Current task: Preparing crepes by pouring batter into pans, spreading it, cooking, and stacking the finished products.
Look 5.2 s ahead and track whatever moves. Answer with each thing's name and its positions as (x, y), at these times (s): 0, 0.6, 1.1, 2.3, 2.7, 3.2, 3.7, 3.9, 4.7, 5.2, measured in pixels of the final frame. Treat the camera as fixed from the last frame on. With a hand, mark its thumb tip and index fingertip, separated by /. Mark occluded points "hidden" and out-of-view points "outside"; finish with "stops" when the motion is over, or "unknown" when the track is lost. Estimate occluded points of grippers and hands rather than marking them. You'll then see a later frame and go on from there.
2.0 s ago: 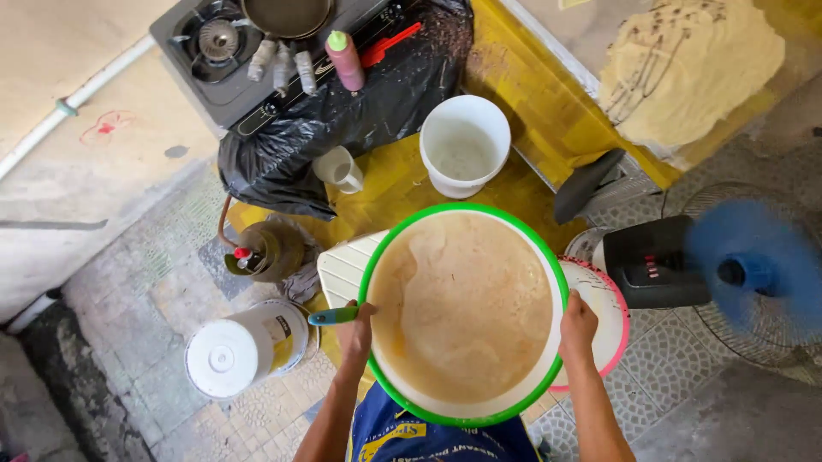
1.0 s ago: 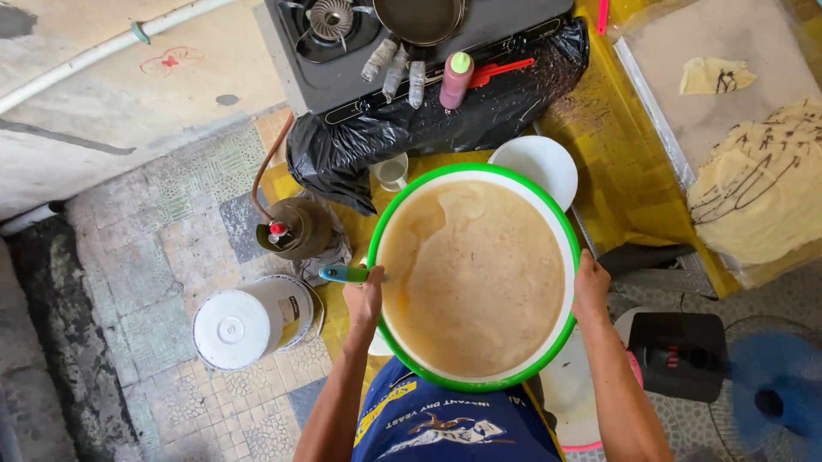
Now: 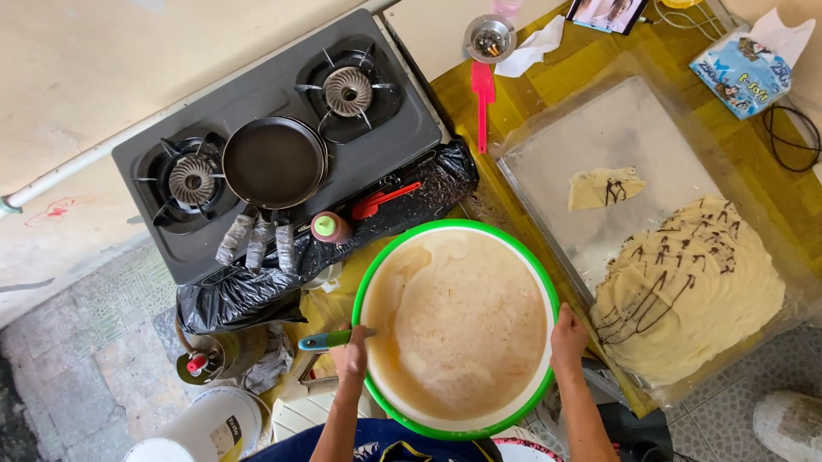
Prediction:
green-rimmed batter basin: (456, 329) (462, 314) (461, 308) (465, 288) (463, 295) (465, 296) (469, 292) (472, 291) (477, 281) (477, 280)
ladle with blue-green handle: (333, 339) (353, 287) (370, 264) (382, 253) (377, 259) (379, 259) (380, 256) (382, 253) (397, 245) (396, 245)
left hand: (360, 328)/(368, 333) (384, 285)/(381, 283) (397, 268)/(388, 264) (406, 258)/(402, 261) (404, 265)/(399, 264) (406, 265)/(402, 263) (407, 260)/(401, 256) (408, 257)/(404, 255) (419, 248)/(414, 245) (417, 248)/(414, 248)
right hand: (567, 307)/(553, 325) (560, 326)/(548, 327) (544, 343)/(530, 343) (542, 318)/(531, 321) (541, 326)/(528, 326) (542, 328)/(530, 327) (545, 328)/(534, 327) (547, 327)/(534, 328) (552, 315)/(533, 318) (553, 317)/(532, 321)

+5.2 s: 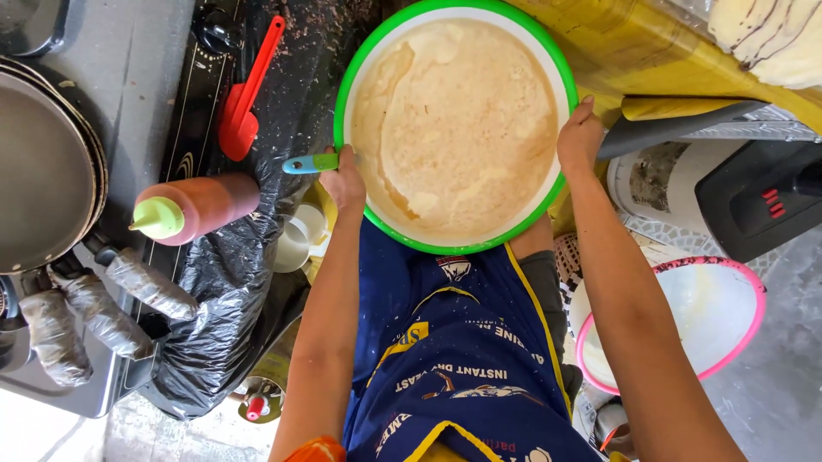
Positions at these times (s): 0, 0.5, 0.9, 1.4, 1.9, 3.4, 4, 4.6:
ladle with blue-green handle: (320, 162) (321, 161) (319, 161) (322, 157) (319, 157) (323, 156) (437, 208) (463, 200)
left hand: (348, 144)/(346, 148) (348, 144)/(348, 147) (347, 142)/(346, 146) (346, 143)/(352, 143) (345, 141)/(347, 143) (349, 139)/(343, 140) (420, 213)/(408, 168) (359, 166)/(344, 150)
right hand: (591, 98)/(562, 125) (594, 93)/(568, 124) (597, 92)/(571, 123) (598, 97)/(574, 128) (597, 92)/(574, 121) (594, 90)/(568, 122) (441, 225)/(444, 199) (478, 218)/(494, 214)

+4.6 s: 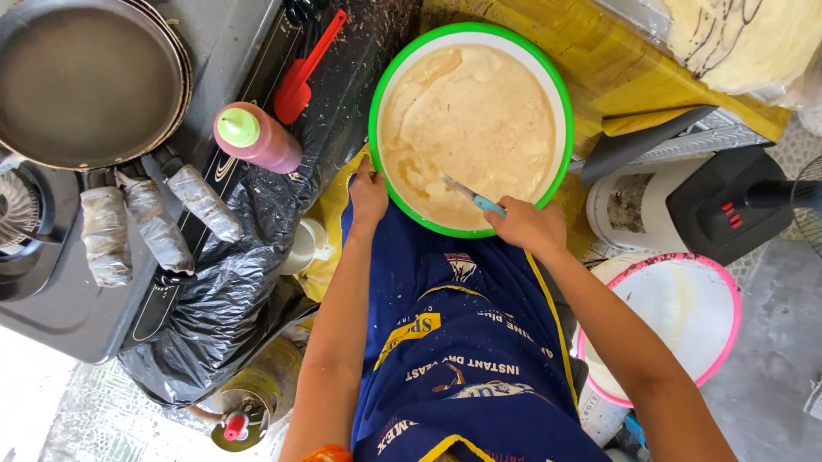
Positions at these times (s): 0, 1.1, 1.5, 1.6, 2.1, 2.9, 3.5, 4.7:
ladle with blue-green handle: (477, 199) (476, 156) (449, 127) (441, 135) (463, 212) (443, 170) (502, 124) (457, 194)
left hand: (379, 170)/(366, 157) (389, 196)/(368, 176) (391, 196)/(371, 177) (390, 196)/(371, 176) (389, 196)/(370, 174) (392, 200)/(369, 175) (392, 201)/(370, 174) (392, 228)/(369, 197)
right hand: (492, 212)/(502, 215) (488, 183)/(489, 159) (463, 160)/(464, 137) (459, 169)/(458, 146) (494, 240)/(482, 216) (472, 194)/(459, 168) (517, 154)/(514, 126) (475, 222)/(474, 197)

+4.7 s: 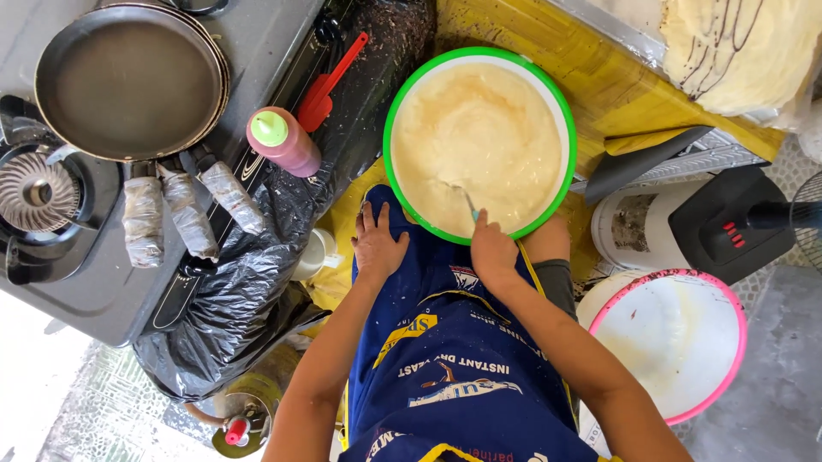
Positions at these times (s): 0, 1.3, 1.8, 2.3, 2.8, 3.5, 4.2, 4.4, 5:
ladle with blue-green handle: (470, 207) (445, 182) (511, 228) (471, 182) (497, 137) (527, 210) (478, 200) (512, 193) (482, 136)
right hand: (487, 235)/(487, 211) (469, 222)/(463, 193) (549, 258)/(534, 239) (498, 210)/(487, 185) (512, 164)/(508, 139) (538, 234)/(540, 210) (492, 229)/(493, 203) (521, 217)/(523, 194) (496, 167)/(496, 144)

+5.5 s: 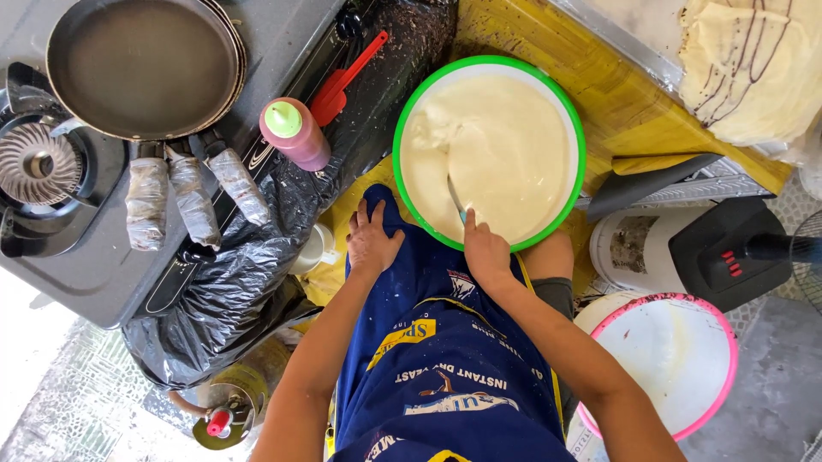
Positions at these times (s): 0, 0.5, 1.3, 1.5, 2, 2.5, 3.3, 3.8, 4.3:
ladle with blue-green handle: (457, 200) (525, 238) (486, 154) (520, 151) (550, 205) (500, 236) (555, 167) (540, 183) (477, 152)
right hand: (478, 235)/(473, 209) (558, 266)/(540, 239) (502, 182)/(498, 156) (532, 182)/(531, 155) (565, 234)/(567, 221) (510, 251)/(514, 245) (565, 226)/(579, 207) (540, 217)/(553, 196) (485, 182)/(487, 162)

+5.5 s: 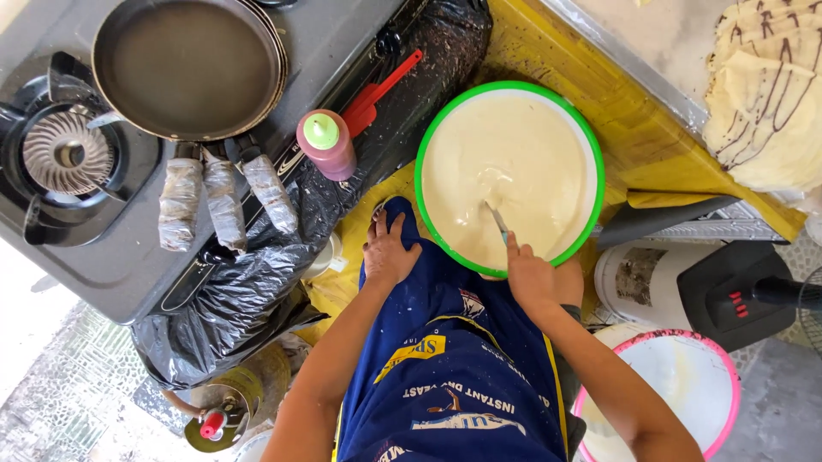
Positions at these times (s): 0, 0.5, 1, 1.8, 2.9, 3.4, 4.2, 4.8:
ladle with blue-green handle: (500, 223) (518, 183) (499, 219) (529, 248) (560, 214) (544, 265) (558, 214) (553, 200)
right hand: (520, 261)/(512, 231) (523, 213)/(524, 187) (501, 267)/(511, 232) (548, 279)/(541, 250) (571, 247)/(571, 225) (554, 283)/(560, 288) (570, 267)/(578, 249) (547, 230)/(560, 213)

